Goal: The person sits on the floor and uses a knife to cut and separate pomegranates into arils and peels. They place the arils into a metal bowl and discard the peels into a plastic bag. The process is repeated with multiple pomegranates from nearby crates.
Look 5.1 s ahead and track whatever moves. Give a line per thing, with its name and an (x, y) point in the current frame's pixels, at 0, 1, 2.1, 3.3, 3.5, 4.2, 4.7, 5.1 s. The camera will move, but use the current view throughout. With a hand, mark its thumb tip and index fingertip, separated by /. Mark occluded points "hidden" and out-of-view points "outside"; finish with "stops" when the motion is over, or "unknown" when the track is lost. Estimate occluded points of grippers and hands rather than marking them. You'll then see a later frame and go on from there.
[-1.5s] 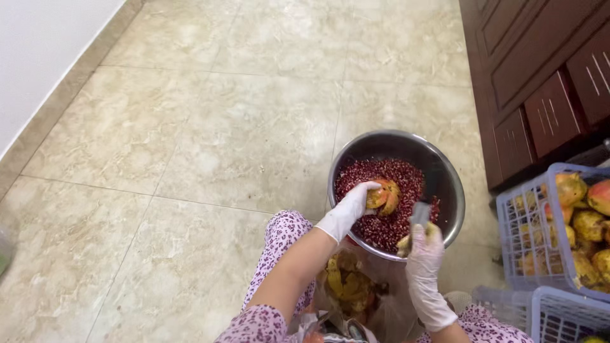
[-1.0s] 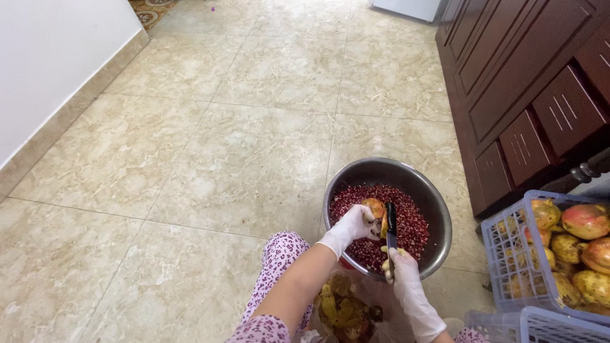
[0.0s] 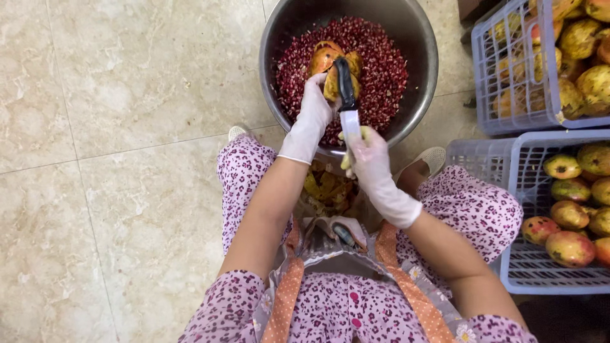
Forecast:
black-handled knife: (349, 110) (337, 119) (348, 114) (379, 93) (370, 99) (346, 111) (354, 107) (372, 97)
left hand: (327, 74)/(333, 73) (325, 79)/(338, 78) (333, 91)/(338, 77) (327, 69)/(336, 68) (327, 72)/(334, 70) (328, 77)/(335, 73) (330, 69)/(334, 69) (334, 85)/(339, 60)
right hand: (351, 130)/(343, 134) (348, 141)/(339, 142) (358, 133)/(350, 139) (356, 130)/(351, 132) (361, 128)/(353, 129) (355, 134)/(349, 137) (364, 125)/(356, 124) (376, 118)/(366, 119)

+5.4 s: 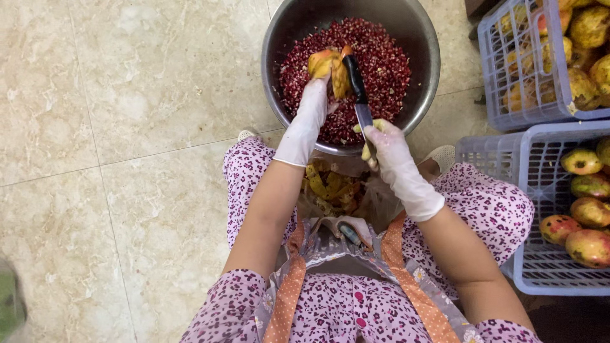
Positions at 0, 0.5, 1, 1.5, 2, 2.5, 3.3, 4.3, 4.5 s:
black-handled knife: (361, 104) (376, 99) (353, 100) (352, 103) (356, 104) (358, 98) (365, 95) (344, 108) (380, 100)
left hand: (327, 73)/(331, 71) (326, 72)/(339, 68) (325, 70)/(340, 65) (329, 73)/(345, 67) (338, 73)/(346, 70) (340, 63)/(349, 70) (337, 75)/(345, 63) (323, 74)/(335, 69) (324, 79)/(336, 70)
right hand: (369, 126)/(360, 130) (363, 129)/(358, 124) (358, 129)/(356, 127) (361, 131)/(353, 134) (368, 127)/(360, 129) (367, 125)/(359, 125) (381, 119)/(377, 113) (354, 134)/(351, 134) (360, 133)/(358, 127)

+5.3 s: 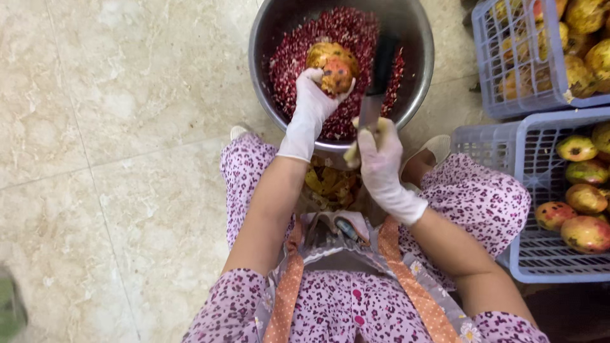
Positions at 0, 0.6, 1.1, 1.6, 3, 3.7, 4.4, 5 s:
black-handled knife: (376, 93) (354, 95) (377, 79) (376, 86) (372, 87) (371, 88) (463, 73) (429, 124)
split pomegranate: (333, 67) (330, 61) (339, 54) (337, 51) (332, 77) (334, 66) (328, 70) (340, 64)
left hand: (319, 73)/(332, 63) (326, 78)/(337, 68) (334, 81)/(343, 71) (352, 51)/(328, 55) (330, 71)/(326, 73) (326, 75)/(316, 27) (313, 57)/(324, 63) (327, 68)/(344, 74)
right hand: (358, 131)/(355, 128) (357, 132)/(352, 132) (382, 115)/(376, 113) (386, 111)/(380, 111) (382, 119)/(374, 118) (377, 116)/(362, 124) (403, 97)/(405, 94) (382, 103)/(391, 100)

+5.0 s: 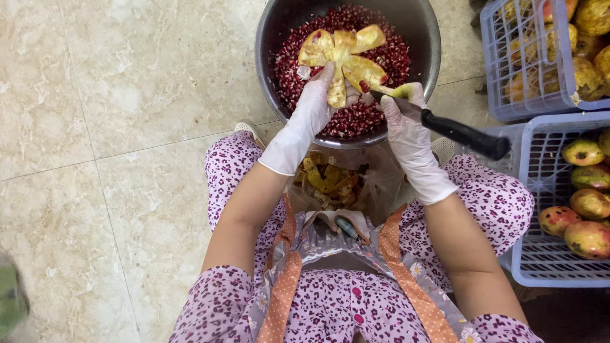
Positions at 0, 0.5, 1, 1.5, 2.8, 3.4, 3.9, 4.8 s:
black-handled knife: (431, 120) (427, 117) (445, 99) (435, 103) (431, 112) (449, 101) (436, 94) (422, 121)
split pomegranate: (342, 59) (341, 59) (335, 62) (339, 64) (339, 63) (343, 66) (347, 72) (359, 115)
left hand: (328, 63)/(347, 69) (349, 80)/(346, 67) (348, 82)/(347, 70) (349, 84)/(338, 67) (343, 80)/(323, 67) (347, 87)/(330, 68) (348, 87)/(334, 66) (359, 89)/(365, 85)
right hand: (383, 98)/(393, 96) (381, 96)/(387, 94) (397, 89)/(397, 84) (386, 88)/(390, 86) (393, 85)/(393, 82) (404, 85)/(403, 81) (397, 90)/(392, 92) (378, 98)/(383, 94)

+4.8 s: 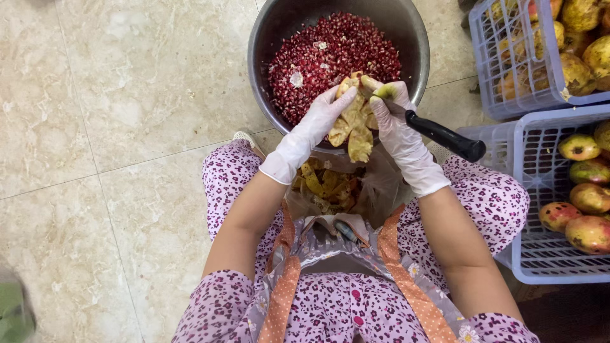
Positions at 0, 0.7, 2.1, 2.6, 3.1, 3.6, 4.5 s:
black-handled knife: (416, 120) (373, 147) (431, 129) (428, 108) (426, 99) (421, 102) (441, 101)
split pomegranate: (355, 116) (343, 128) (357, 68) (356, 71) (347, 79) (350, 76) (347, 85)
left hand: (354, 91)/(360, 87) (336, 84)/(342, 87) (306, 56)/(321, 51) (308, 57)/(325, 56) (342, 93)/(337, 93) (336, 100)/(337, 93) (340, 111)/(345, 99)
right hand: (371, 99)/(377, 95) (346, 114)/(355, 108) (387, 102)/(381, 99) (380, 96)/(382, 93) (380, 98)/(381, 88) (384, 95)/(379, 87) (390, 90)/(389, 95)

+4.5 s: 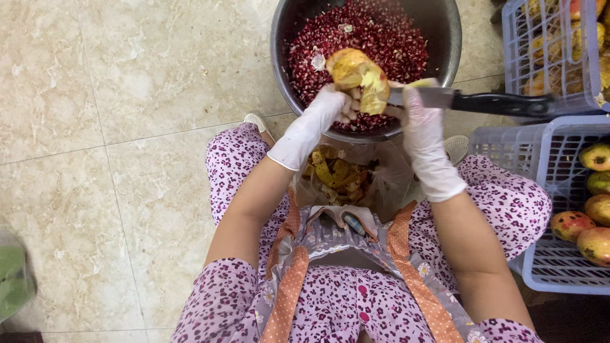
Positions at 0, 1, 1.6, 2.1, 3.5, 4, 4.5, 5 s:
black-handled knife: (460, 100) (463, 134) (404, 120) (445, 130) (472, 131) (464, 133) (458, 134) (451, 131)
split pomegranate: (360, 78) (326, 180) stops
left hand: (351, 104)/(357, 92) (328, 64)/(333, 54) (333, 61)/(333, 46) (333, 51)/(334, 48) (381, 57)/(385, 54) (329, 23)/(334, 18) (338, 16)/(332, 15) (355, 48)/(362, 36)
right hand: (408, 85)/(405, 91) (432, 87)/(433, 61) (410, 125)/(419, 60) (451, 105)/(467, 53) (483, 95)/(505, 45) (473, 99)/(489, 53) (466, 98)/(479, 55) (457, 92)/(468, 51)

